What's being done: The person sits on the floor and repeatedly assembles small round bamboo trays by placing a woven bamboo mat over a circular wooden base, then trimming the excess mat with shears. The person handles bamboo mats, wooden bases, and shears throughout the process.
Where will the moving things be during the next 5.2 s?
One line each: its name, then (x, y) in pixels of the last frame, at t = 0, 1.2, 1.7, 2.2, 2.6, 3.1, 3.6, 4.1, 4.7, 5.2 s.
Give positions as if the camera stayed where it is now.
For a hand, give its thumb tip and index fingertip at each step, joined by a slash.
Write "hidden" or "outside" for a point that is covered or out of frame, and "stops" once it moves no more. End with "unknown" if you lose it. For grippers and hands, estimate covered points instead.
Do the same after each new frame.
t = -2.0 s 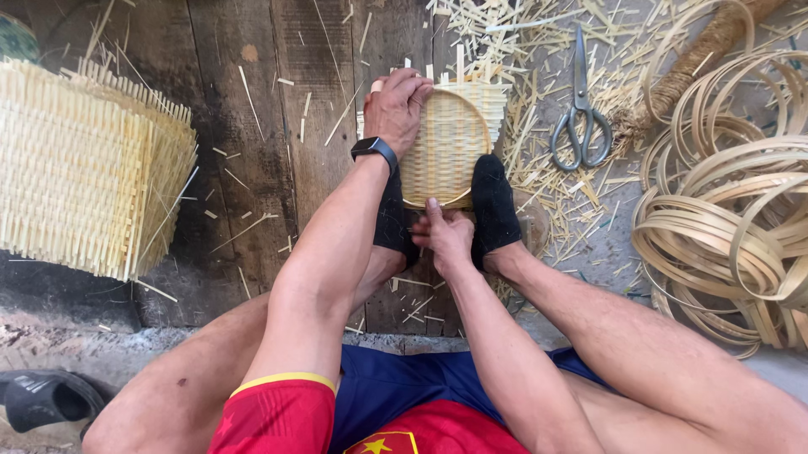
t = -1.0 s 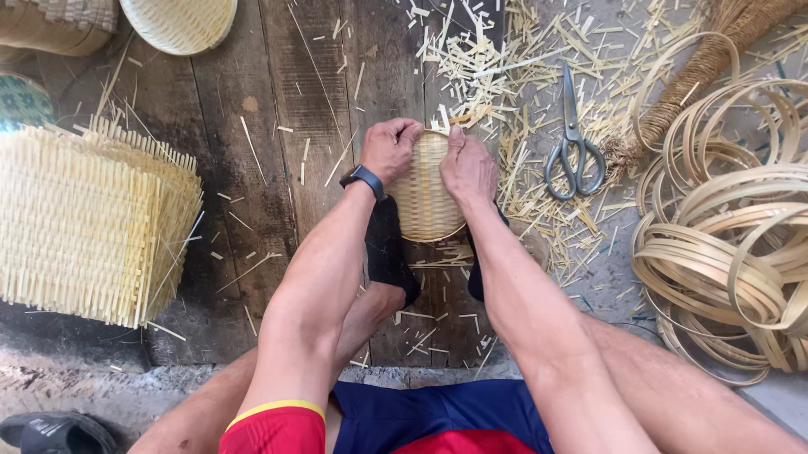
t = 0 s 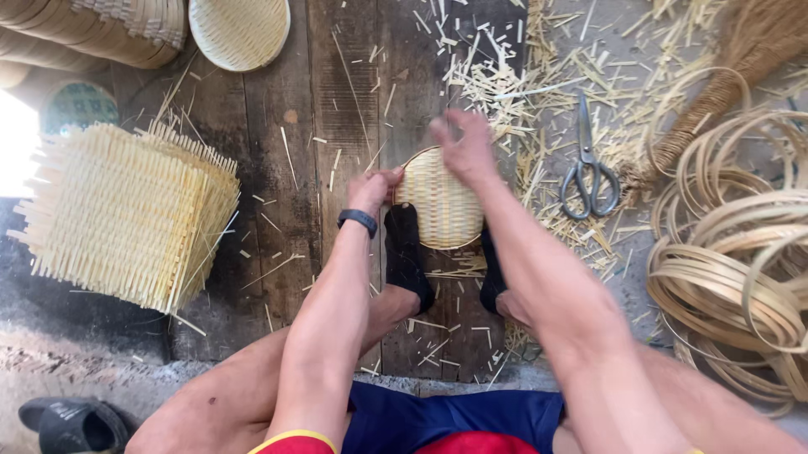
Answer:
large metal shears: (587, 161) (568, 181) (516, 187) (510, 179) (508, 176) (519, 181) (516, 174) (503, 171) (510, 171) (511, 174)
left hand: (399, 168)/(394, 168) (457, 223)/(428, 175) (465, 218)/(431, 161) (460, 225)/(450, 163) (447, 231)/(459, 168) (448, 233)/(452, 168) (461, 227)/(436, 162) (446, 232)/(455, 167) (441, 237)/(457, 171) (454, 224)/(449, 163)
right hand: (432, 126)/(449, 116) (555, 212)/(561, 205) (514, 208)/(540, 187) (527, 192)/(545, 180) (528, 193)/(543, 179) (528, 190)/(542, 181) (525, 191)/(544, 173) (521, 189)/(541, 172) (530, 176)/(544, 173) (525, 188)/(541, 176)

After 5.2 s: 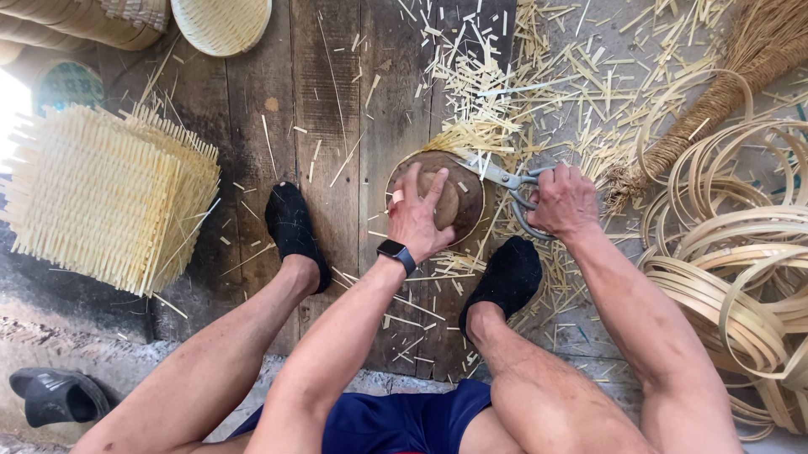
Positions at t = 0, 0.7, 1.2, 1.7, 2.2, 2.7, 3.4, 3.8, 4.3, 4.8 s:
large metal shears: (513, 183) (511, 180) (510, 184) (571, 150) stops
round dark wooden base: (436, 199) (440, 203) (436, 208) (432, 206) (445, 215) (446, 214) (443, 211) (440, 202) (463, 201) (499, 210)
round woven bamboo tray with hoop rim: (436, 199) (440, 203) (436, 208) (432, 206) (444, 215) (445, 215) (443, 212) (441, 203) (445, 189) (413, 209)
left hand: (448, 232)/(446, 170) (437, 239)/(465, 192) (422, 243)/(466, 206) (431, 174)/(420, 157) (450, 166)/(445, 160) (406, 195)/(400, 191) (408, 223)/(412, 224) (414, 231)/(421, 231) (437, 215)/(427, 189) (366, 190)/(369, 198)
right hand: (528, 197)/(547, 185) (531, 193)/(550, 184) (523, 203)/(546, 185) (552, 192)/(586, 173) (484, 202)/(488, 202) (490, 216)/(494, 212) (483, 232)/(484, 234) (479, 230)/(482, 224) (448, 229)/(493, 189) (518, 223)/(509, 200)

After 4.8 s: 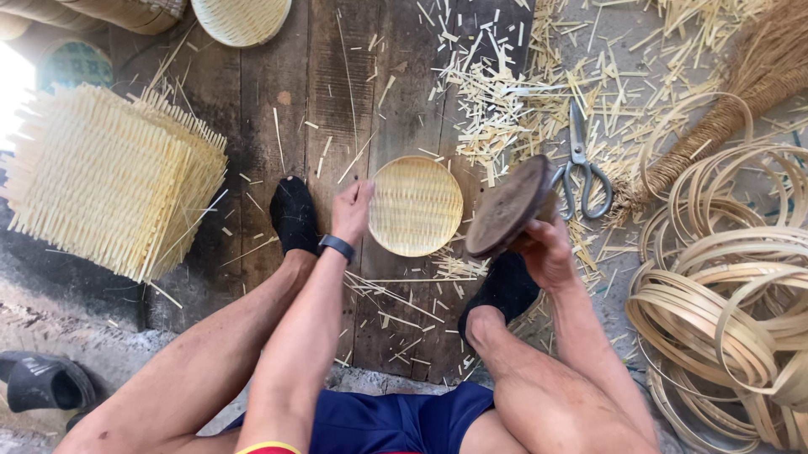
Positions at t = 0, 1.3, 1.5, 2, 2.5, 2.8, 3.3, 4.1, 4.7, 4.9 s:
round dark wooden base: (511, 207) (440, 189) (440, 188) (443, 190) (443, 190) (443, 190) hidden hidden hidden hidden
round woven bamboo tray with hoop rim: (415, 206) (245, 1) stops
square woven bamboo mat: hidden (90, 188) (90, 188) (84, 187) (338, 130) (315, 115) (450, 185) (452, 178) (461, 205) (461, 205)
square woven bamboo mat: hidden hidden hidden (89, 188) (338, 126) (315, 114) (335, 124) stops
thin bamboo hoop: (697, 149) (697, 149) (697, 149) (697, 149) (697, 149) (697, 149) (697, 149) (735, 129) (620, 158) (582, 223)
left hand: (373, 184)/(375, 192) (187, 204)/(119, 176) (165, 199)/(109, 186) (60, 236)/(60, 241) (276, 159)/(273, 162) (274, 136)/(271, 143) (389, 179)/(362, 158) (392, 170)/(355, 152) (476, 161)/(505, 156) (460, 175)/(484, 184)
right hand: (528, 221)/(518, 199) (485, 219)/(476, 225) (485, 222)/(477, 227) (491, 223)/(483, 227) (501, 214)/(491, 218) (509, 216)/(498, 218) (511, 191)/(500, 187) (637, 165)/(664, 158) (662, 225)/(637, 214) (678, 187)/(627, 195)

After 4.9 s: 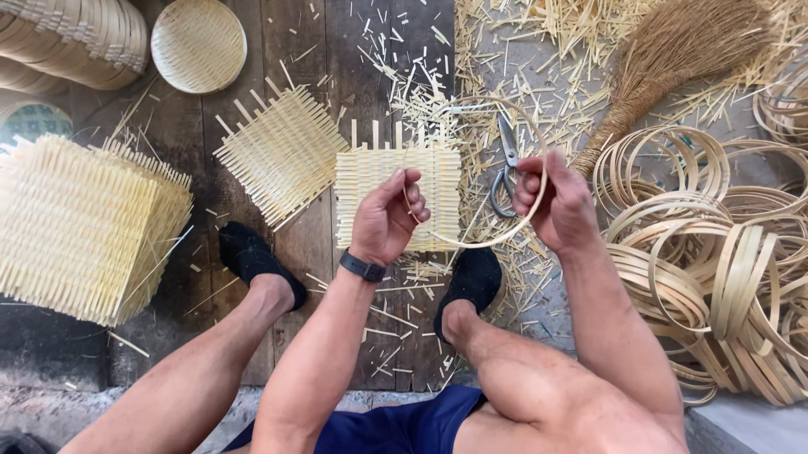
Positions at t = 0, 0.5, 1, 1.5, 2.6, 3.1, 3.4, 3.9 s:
thin bamboo hoop: (477, 173) (453, 203) (448, 200) (446, 205) (401, 197) stops
left hand: (392, 169)/(413, 175) (384, 170)/(385, 201) (372, 177)/(383, 207) (401, 187)/(395, 174) (363, 191)/(357, 173) (364, 191)/(356, 184) stops
right hand: (552, 156)/(520, 169) (532, 146)/(538, 185) (533, 164)/(510, 189) (506, 136)/(498, 172) (449, 196)/(454, 184) stops

